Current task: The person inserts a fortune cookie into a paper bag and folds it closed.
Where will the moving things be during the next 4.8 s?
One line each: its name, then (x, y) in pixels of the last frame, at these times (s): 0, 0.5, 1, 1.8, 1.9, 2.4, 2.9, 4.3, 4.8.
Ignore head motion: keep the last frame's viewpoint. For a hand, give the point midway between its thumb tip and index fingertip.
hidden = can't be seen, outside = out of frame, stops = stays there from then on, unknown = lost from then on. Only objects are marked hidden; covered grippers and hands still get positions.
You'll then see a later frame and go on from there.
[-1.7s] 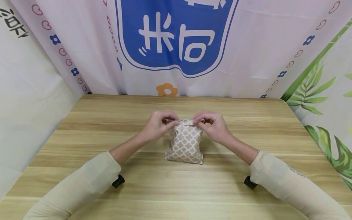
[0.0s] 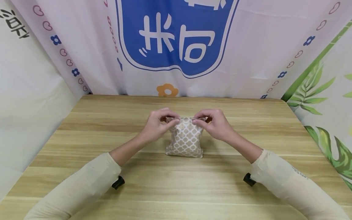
right hand: (188, 121) (190, 120) (181, 120) (179, 121) (180, 121) (185, 121) (188, 120) (195, 115) (179, 118)

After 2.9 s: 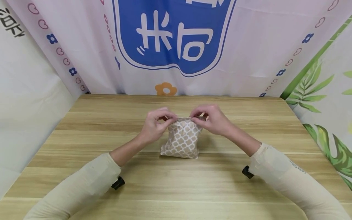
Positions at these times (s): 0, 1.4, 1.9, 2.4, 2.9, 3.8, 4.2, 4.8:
beige and white patterned bag: (181, 139) (181, 133) (182, 134) (183, 135) (183, 135) (178, 132) (181, 134) (183, 140)
left hand: (172, 119) (166, 117) (169, 118) (171, 118) (170, 118) (166, 116) (166, 115) (167, 120)
right hand: (186, 119) (193, 114) (178, 117) (175, 118) (181, 118) (190, 114) (192, 115) (192, 121)

